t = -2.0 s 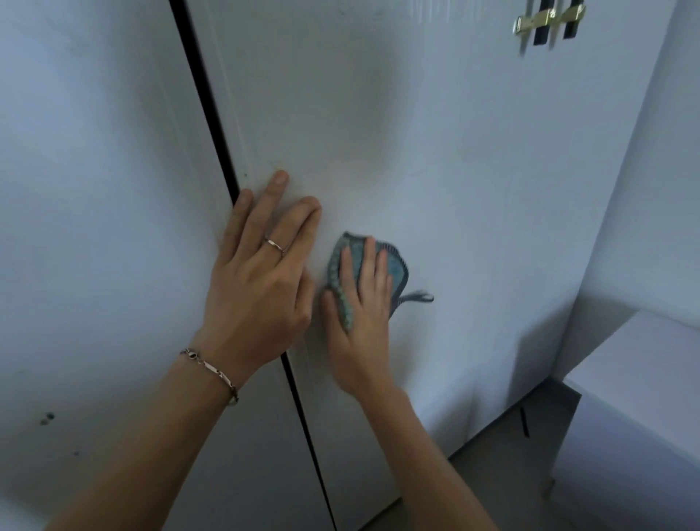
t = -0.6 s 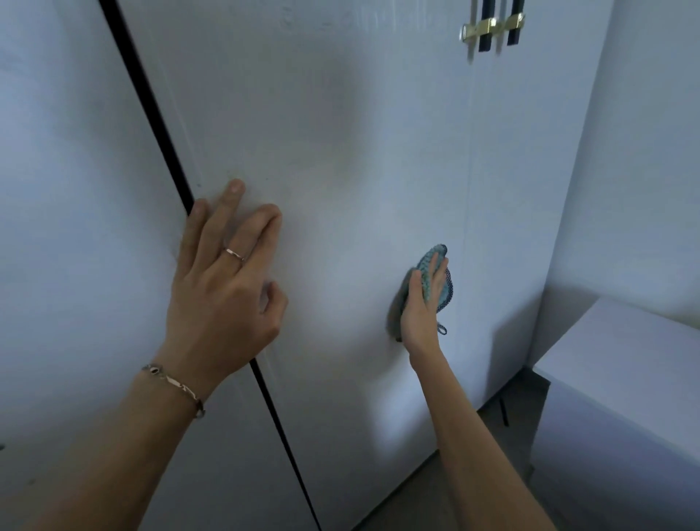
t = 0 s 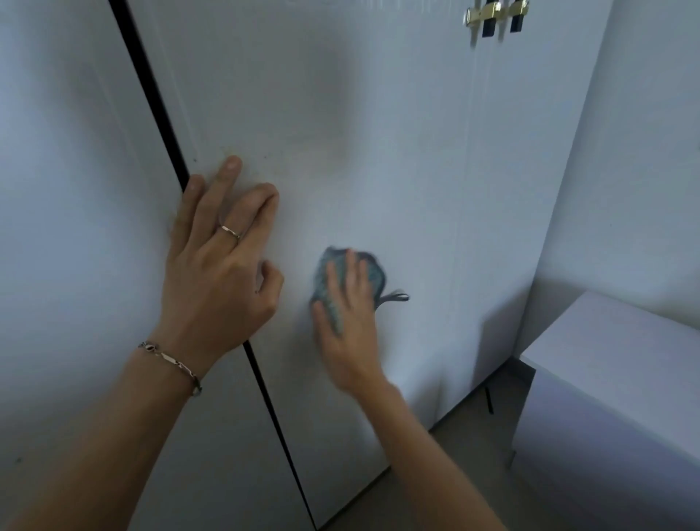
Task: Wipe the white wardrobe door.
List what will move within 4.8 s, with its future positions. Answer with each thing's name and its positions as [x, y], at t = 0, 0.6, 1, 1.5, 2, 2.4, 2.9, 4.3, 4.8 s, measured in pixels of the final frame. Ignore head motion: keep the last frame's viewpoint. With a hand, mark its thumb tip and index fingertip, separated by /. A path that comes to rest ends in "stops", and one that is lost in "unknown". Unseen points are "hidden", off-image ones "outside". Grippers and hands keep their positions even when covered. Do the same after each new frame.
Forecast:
teal cleaning cloth: [350, 282] [340, 360] [393, 275] [316, 312] [338, 304] [413, 286] [305, 344] [332, 270] [255, 210]
left hand: [258, 251]/[258, 192] [259, 250]/[258, 190] [259, 253]/[258, 192] [253, 253]/[255, 193] [258, 241]/[257, 195] [258, 247]/[256, 196] [262, 250]/[261, 197] [248, 255]/[255, 201] [108, 214]/[151, 169]
right hand: [319, 295]/[335, 254] [309, 352]/[349, 329] [366, 270]/[396, 246] [295, 316]/[322, 278] [372, 275]/[345, 262] [413, 261]/[401, 260] [270, 355]/[300, 316] [348, 251]/[346, 259] [269, 199]/[286, 206]

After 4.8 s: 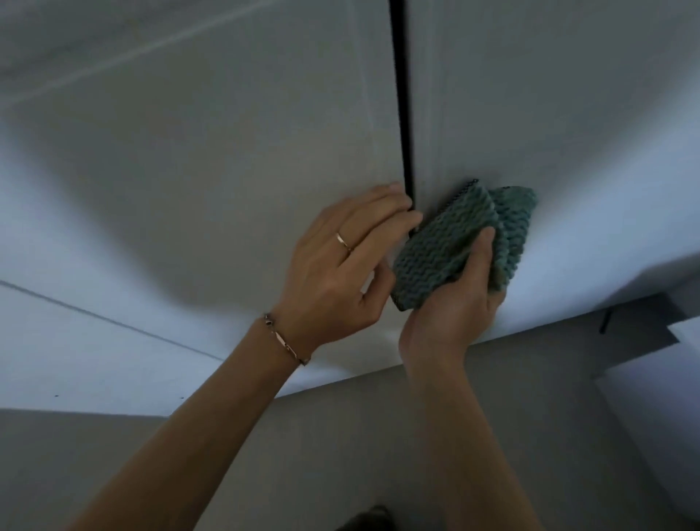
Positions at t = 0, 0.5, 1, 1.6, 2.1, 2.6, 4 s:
teal cleaning cloth: [465, 241] [358, 294] [323, 302] [296, 313] [304, 298] [298, 325] [286, 324]
left hand: [366, 242]/[395, 209] [193, 270]/[191, 228] [169, 259]/[186, 230] [196, 297]/[182, 275] [194, 310]/[184, 284] [198, 309]/[196, 295] [199, 309]/[192, 289]
right hand: [481, 237]/[493, 241] [368, 298]/[379, 284] [315, 304]/[341, 278] [278, 323]/[290, 299] [275, 304]/[299, 277] [284, 332]/[286, 309] [279, 335]/[263, 313]

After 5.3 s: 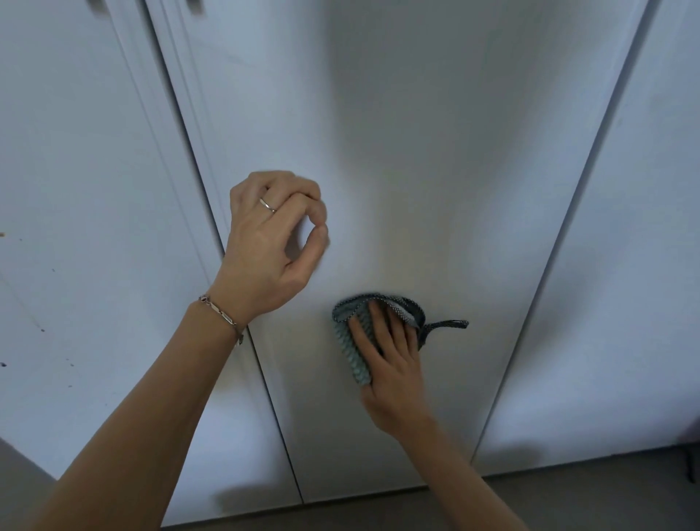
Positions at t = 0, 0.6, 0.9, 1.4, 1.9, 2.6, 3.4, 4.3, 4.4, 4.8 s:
teal cleaning cloth: [375, 331] [382, 285] [378, 327] [384, 293] [438, 211] [406, 241] [418, 219] [440, 204] [385, 266] [369, 277]
left hand: [316, 220]/[316, 223] [310, 221]/[319, 222] [303, 218]/[319, 222] [311, 220]/[320, 227] [311, 223]/[319, 230] [310, 243]/[320, 210] [297, 248]/[320, 208] stops
right hand: [361, 360]/[355, 308] [360, 312]/[365, 258] [364, 352]/[361, 300] [361, 319]/[366, 265] [406, 246]/[416, 184] [380, 271]/[385, 213] [391, 250]/[397, 192] [395, 228]/[423, 177] [358, 297]/[365, 240] [355, 313]/[343, 254]

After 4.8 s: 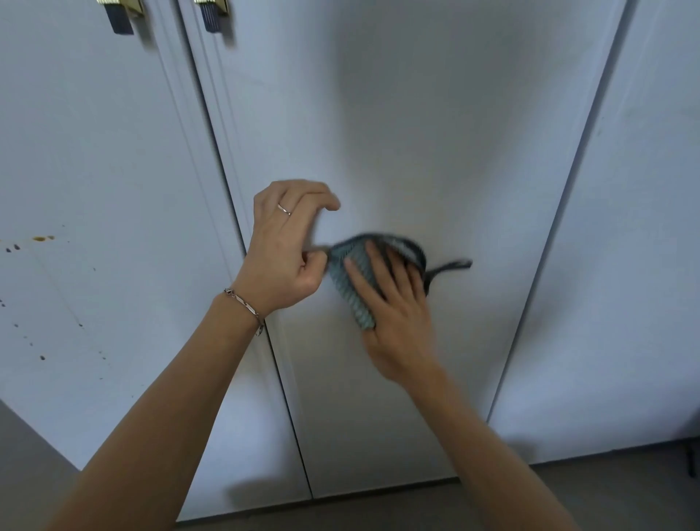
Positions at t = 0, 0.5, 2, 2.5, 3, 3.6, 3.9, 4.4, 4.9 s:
teal cleaning cloth: [376, 274] [402, 325] [392, 192] [513, 168] [386, 213] [380, 249] [385, 254] [416, 46] [401, 206]
left hand: [311, 250]/[332, 207] [311, 249]/[330, 208] [315, 250]/[328, 222] [307, 252]/[327, 224] [314, 248]/[321, 231] stops
right hand: [364, 307]/[352, 253] [377, 345]/[392, 301] [362, 222]/[371, 166] [467, 180]/[506, 140] [371, 243]/[366, 193] [364, 277]/[361, 229] [367, 279]/[368, 230] [385, 98]/[395, 14] [380, 237]/[381, 180]

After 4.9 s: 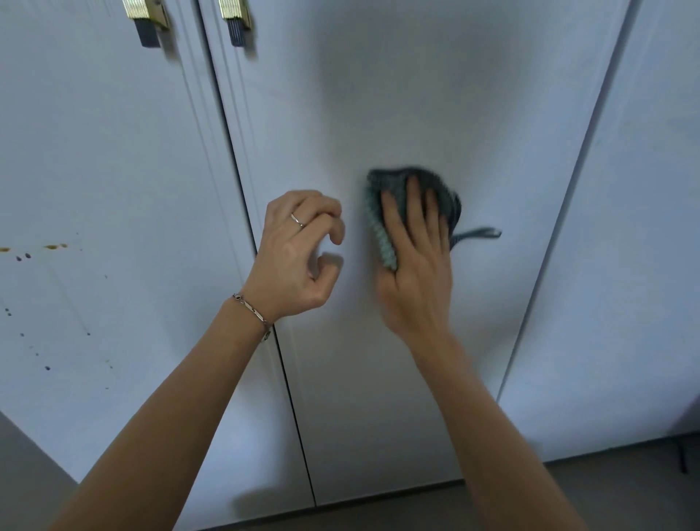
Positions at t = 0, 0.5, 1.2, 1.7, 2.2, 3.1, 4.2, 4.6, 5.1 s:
teal cleaning cloth: [411, 212] [405, 251] [394, 220] [485, 105] [376, 321] [354, 288] [172, 235] [98, 220] [16, 260]
left hand: [325, 255]/[335, 240] [327, 253]/[334, 241] [310, 217]/[289, 149] [309, 215]/[288, 147] [309, 217]/[289, 148] [310, 218]/[290, 148] outside outside outside
right hand: [391, 243]/[392, 188] [388, 277]/[389, 227] [371, 251]/[374, 196] [447, 148]/[470, 80] [360, 348]/[360, 300] [337, 316]/[329, 271] [164, 283]/[132, 214] [98, 275]/[48, 196] outside

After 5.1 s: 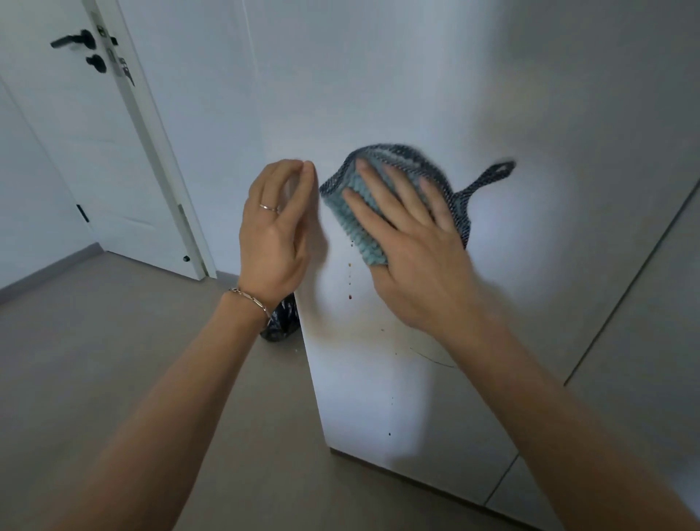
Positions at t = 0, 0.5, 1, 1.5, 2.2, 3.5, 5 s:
teal cleaning cloth: [396, 200] [422, 165] [388, 267] [420, 225] [384, 299] [403, 360] [392, 441]
left hand: [288, 207]/[304, 164] [276, 217]/[304, 167] [290, 230]/[299, 167] [297, 225]/[300, 187] [303, 242]/[310, 202] [322, 285]/[330, 254] [344, 334]/[345, 321]
right hand: [373, 240]/[356, 181] [403, 212]/[392, 140] [380, 303]/[356, 248] [398, 270]/[386, 203] [377, 327]/[356, 283] [400, 380]/[382, 342] [398, 479]/[384, 448]

